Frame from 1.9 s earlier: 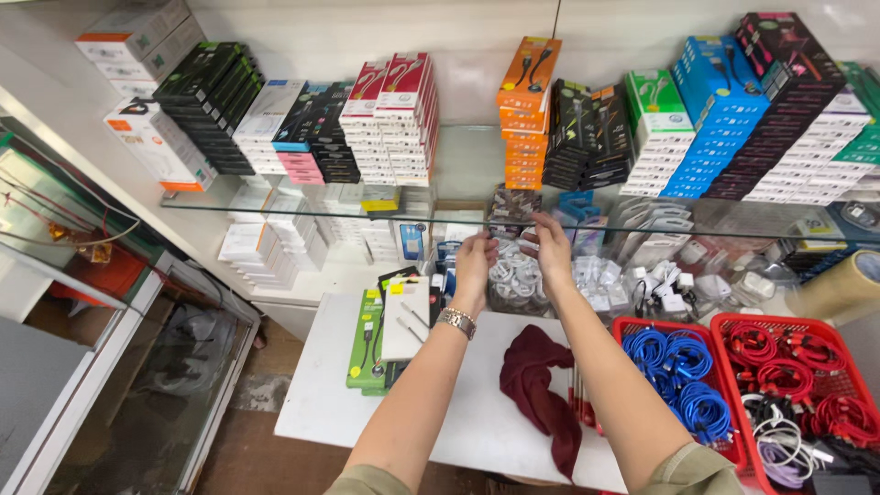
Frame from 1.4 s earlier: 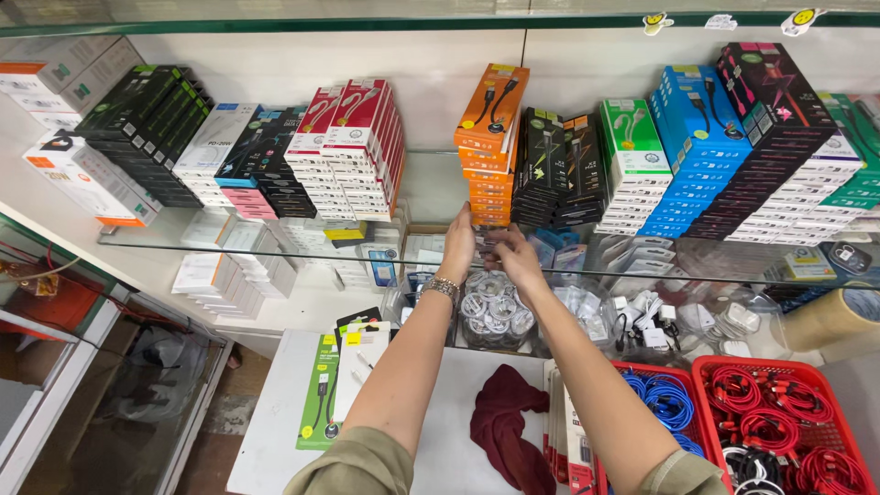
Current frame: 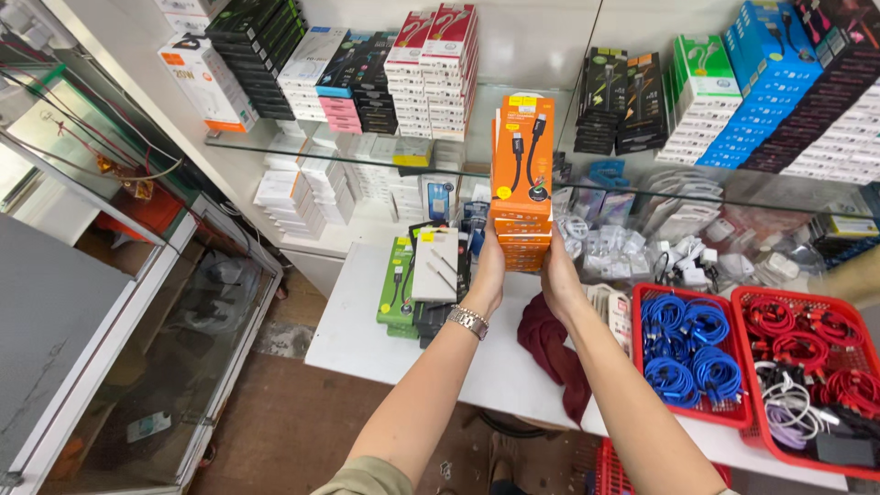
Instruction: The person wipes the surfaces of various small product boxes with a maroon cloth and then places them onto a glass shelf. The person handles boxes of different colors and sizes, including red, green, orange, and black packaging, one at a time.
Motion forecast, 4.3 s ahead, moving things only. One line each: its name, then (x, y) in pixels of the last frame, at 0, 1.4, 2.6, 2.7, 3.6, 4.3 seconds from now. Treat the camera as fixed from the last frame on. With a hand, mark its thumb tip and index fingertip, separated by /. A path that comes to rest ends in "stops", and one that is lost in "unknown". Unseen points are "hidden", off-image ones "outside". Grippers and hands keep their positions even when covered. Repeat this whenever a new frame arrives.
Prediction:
maroon cloth: (547, 344) (548, 319) (513, 123) (506, 118) (533, 157) (626, 268)
stack of orange cable boxes: (523, 179) (480, 281) stops
left hand: (488, 219)/(506, 214) (452, 314)/(454, 358) (495, 118)/(483, 105) (495, 113)/(479, 100) (517, 97)/(506, 94) (587, 231)/(587, 226)
right hand: (555, 227)/(530, 219) (528, 354)/(531, 339) (522, 89)/(536, 53) (500, 91)/(517, 57) (535, 155)/(521, 122) (633, 262)/(620, 223)

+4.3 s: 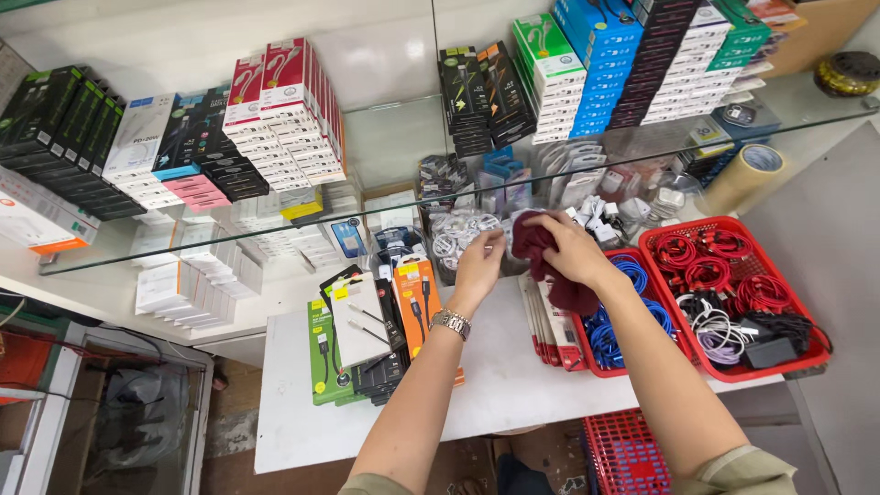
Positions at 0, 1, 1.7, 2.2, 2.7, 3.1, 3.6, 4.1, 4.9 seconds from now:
maroon cloth: (547, 258) (598, 305) stops
stack of black cable boxes with green graphics: (465, 99) (463, 93) (462, 129) (493, 246) (480, 313) (473, 312) (474, 316) hidden hidden
left hand: (501, 238)/(500, 231) (440, 119)/(448, 132) (460, 148)/(454, 156) (493, 292)/(476, 284) (480, 336)/(479, 336) (491, 347)/(460, 333) (496, 317)/(473, 297) (497, 158)/(480, 158) (491, 100)/(488, 112)
right hand: (551, 255)/(528, 222) (488, 168)/(482, 157) (492, 144)/(476, 163) (530, 278)/(507, 281) (509, 325)/(496, 330) (499, 335)/(489, 341) (507, 290)/(507, 279) (540, 153)/(535, 141) (528, 143)/(527, 125)

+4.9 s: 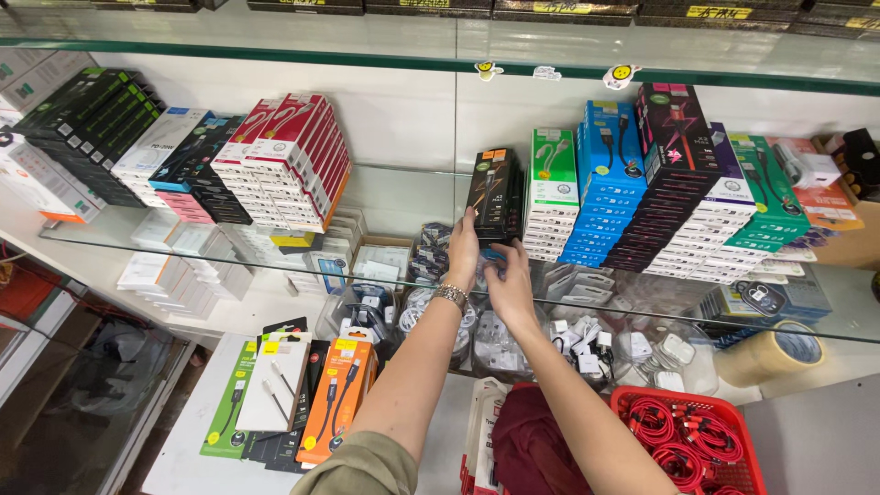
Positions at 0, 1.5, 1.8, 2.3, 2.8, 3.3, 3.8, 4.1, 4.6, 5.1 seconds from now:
maroon cloth: (533, 443) (533, 443) (533, 443) (533, 443) (533, 443) (519, 449) (392, 399) (363, 399) (308, 375) (271, 374)
stack of black cable boxes with orange graphics: (495, 195) (462, 271) (460, 351) (439, 434) (431, 428) (424, 478) (388, 476) stops
green cable box: (231, 399) (231, 399) (231, 399) (231, 399) (231, 399) (231, 399) (231, 399) (231, 399) (240, 383) (243, 362)
left hand: (469, 209)/(472, 215) (453, 306)/(450, 309) (444, 411)/(434, 391) (423, 481)/(416, 470) (427, 472)/(413, 439) (435, 442)/(429, 415) (316, 416)/(319, 400) (254, 397)/(217, 387) (248, 378)/(204, 370) (232, 394)/(228, 379)
right hand: (494, 265)/(500, 244) (493, 313)/(491, 305) (483, 416)/(486, 390) (459, 481)/(450, 474) (446, 459)/(463, 440) (521, 453)/(545, 424) (390, 411)/(402, 370) (355, 390)/(369, 360) (293, 366)/(309, 342) (235, 378)/(277, 347)

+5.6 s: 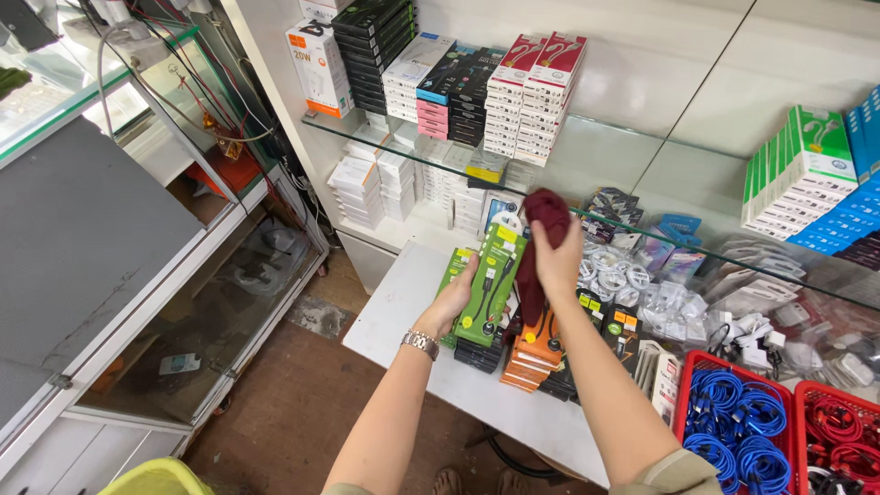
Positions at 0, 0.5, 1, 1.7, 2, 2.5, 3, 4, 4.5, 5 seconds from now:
maroon cloth: (542, 241) (567, 241) (570, 252) (524, 232) (520, 271) (527, 236) (523, 253) (540, 310) stops
green cable box: (491, 282) (531, 272) (547, 267) (507, 228) (476, 248) (526, 268) (494, 244) (549, 219) (591, 127) (581, 123)
left hand: (472, 256)/(502, 278) (528, 265)/(528, 260) (534, 267)/(536, 262) (501, 230)/(529, 224) (462, 235)/(489, 229) (502, 235)/(531, 233) (483, 222)/(479, 224) (537, 207)/(511, 186) (566, 189)/(570, 166) (563, 193)/(567, 160)
right hand: (526, 225)/(557, 210) (585, 215)/(600, 210) (581, 228)/(596, 219) (523, 246)/(546, 218) (526, 292)/(547, 257) (534, 262)/(553, 224) (522, 263)/(549, 226) (589, 250)/(584, 221) (579, 188)/(593, 164) (580, 173)/(588, 146)

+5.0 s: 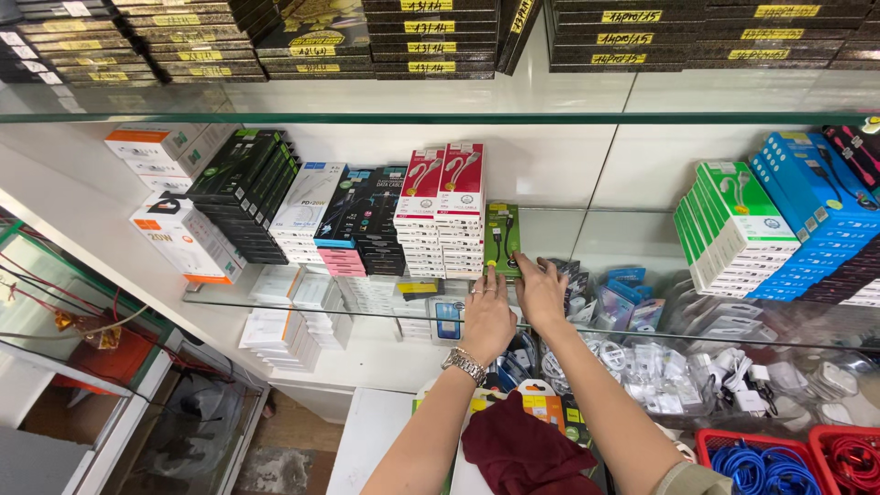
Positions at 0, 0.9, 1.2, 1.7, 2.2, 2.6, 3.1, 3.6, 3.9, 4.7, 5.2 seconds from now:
maroon cloth: (523, 447) (504, 435) (516, 436) (496, 383) (547, 387) (561, 381) (497, 421) (486, 410) (510, 350) (507, 431) (524, 439)
green cable box: (422, 399) (419, 402) (411, 409) (492, 421) (508, 406) (501, 402) (433, 352) (454, 355) (511, 423) (404, 404) (507, 320)
left hand: (508, 315)/(500, 276) (440, 449)/(407, 446) (430, 458)/(404, 445) (470, 437)/(477, 414) outside/(518, 461) (518, 463)/(514, 433) (410, 393)/(437, 366) (438, 394)/(480, 373) (499, 436)/(520, 425) (382, 425)/(361, 414) (498, 354)/(472, 326)
right hand: (518, 283)/(516, 253) outside/(498, 419) (531, 476)/(513, 420) (490, 476)/(512, 417) (552, 413)/(568, 376) (570, 400)/(587, 369) outside/(528, 481) outside/(508, 443) (519, 397)/(534, 348) (520, 483)/(507, 430) (540, 380)/(541, 335)

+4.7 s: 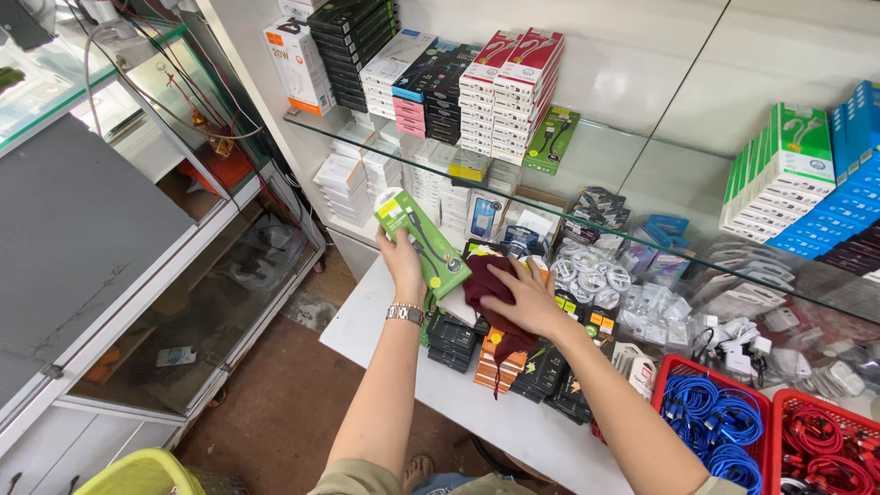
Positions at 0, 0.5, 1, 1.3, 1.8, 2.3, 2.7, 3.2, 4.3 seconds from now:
maroon cloth: (495, 296) (506, 306) (506, 306) (506, 306) (506, 306) (506, 306) (488, 294) (506, 285) (484, 249)
green cable box: (421, 242) (525, 195) (549, 128) (542, 130) (550, 118) (548, 133) stops
green cable box: (429, 313) (429, 313) (429, 313) (429, 313) (429, 313) (434, 297) (438, 284) (441, 292) (483, 251)
left hand: (399, 225)/(386, 219) (503, 202)/(490, 178) (525, 169)/(528, 154) (520, 171)/(529, 152) (525, 173)/(527, 150) (474, 198)/(473, 190) (438, 270)/(418, 265) (442, 288)/(419, 275) (440, 212)/(482, 216)
right hand: (486, 302)/(490, 262) (530, 234)/(545, 205) (541, 177)/(557, 148) (529, 176)/(555, 144) (540, 153)/(558, 129) (495, 224)/(503, 208) (469, 311)/(488, 248) (496, 277)/(502, 235) (465, 254)/(484, 202)

